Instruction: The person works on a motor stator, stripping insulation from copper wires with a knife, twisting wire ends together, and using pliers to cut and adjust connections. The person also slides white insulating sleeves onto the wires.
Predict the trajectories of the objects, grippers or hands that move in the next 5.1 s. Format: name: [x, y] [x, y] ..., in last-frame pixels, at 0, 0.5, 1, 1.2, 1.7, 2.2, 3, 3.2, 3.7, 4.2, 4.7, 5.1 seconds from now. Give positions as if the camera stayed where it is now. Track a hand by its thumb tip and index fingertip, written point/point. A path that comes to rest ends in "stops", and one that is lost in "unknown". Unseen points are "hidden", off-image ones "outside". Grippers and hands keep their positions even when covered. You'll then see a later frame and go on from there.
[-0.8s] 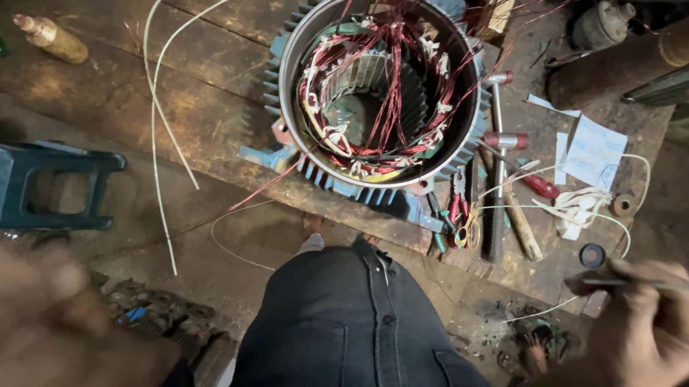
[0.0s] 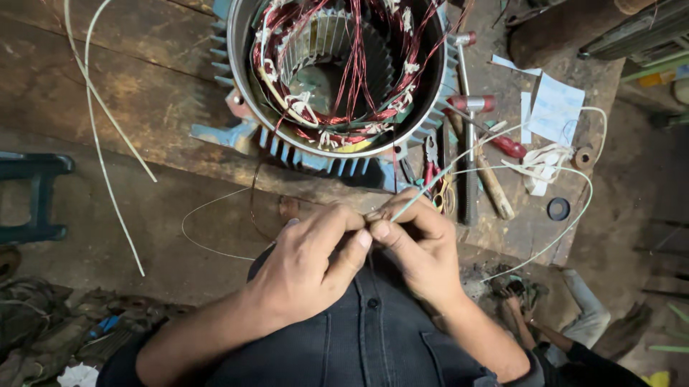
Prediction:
short white insulating sleeve: [441, 175] [462, 214] [396, 255] [380, 289] [416, 257] [411, 254] [412, 255] [407, 263] [420, 252] [419, 298] [417, 287] [412, 288]
copper lead wire: [253, 204] [232, 194] [213, 181] [215, 177] [218, 176] [217, 177] stops
left hand: [366, 237]/[361, 229] [339, 244]/[344, 230] [325, 244]/[326, 231] [325, 245]/[323, 235] [320, 251]/[331, 236] [322, 255]/[327, 239] [329, 269]/[328, 259] [332, 272]/[323, 259] [329, 269]/[322, 264] [332, 262]/[322, 255] [330, 262]/[324, 258] [330, 263]/[320, 260]
right hand: [378, 230]/[380, 228] [430, 221]/[422, 210] [348, 242]/[350, 230] [349, 234]/[349, 231] [360, 255]/[375, 243] [354, 256]/[366, 246] [377, 260]/[365, 257] [365, 263]/[361, 264] [378, 258]/[382, 247] [370, 271]/[376, 269] [361, 269]/[368, 264] [352, 271]/[358, 271]

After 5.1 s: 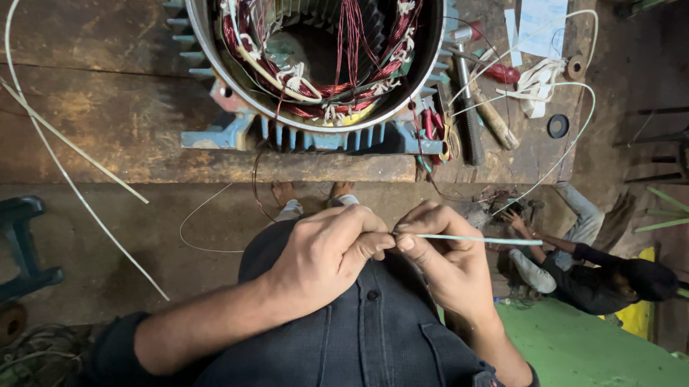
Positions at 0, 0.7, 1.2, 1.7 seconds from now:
short white insulating sleeve: [472, 239] [463, 220] [461, 210] [454, 225]
left hand: [390, 236]/[377, 236] [379, 238]/[371, 235] [373, 229]/[361, 226] [373, 243]/[356, 237]
right hand: [404, 238]/[409, 235] [423, 224]/[424, 224] [435, 217]/[433, 213] [425, 225]/[429, 230]

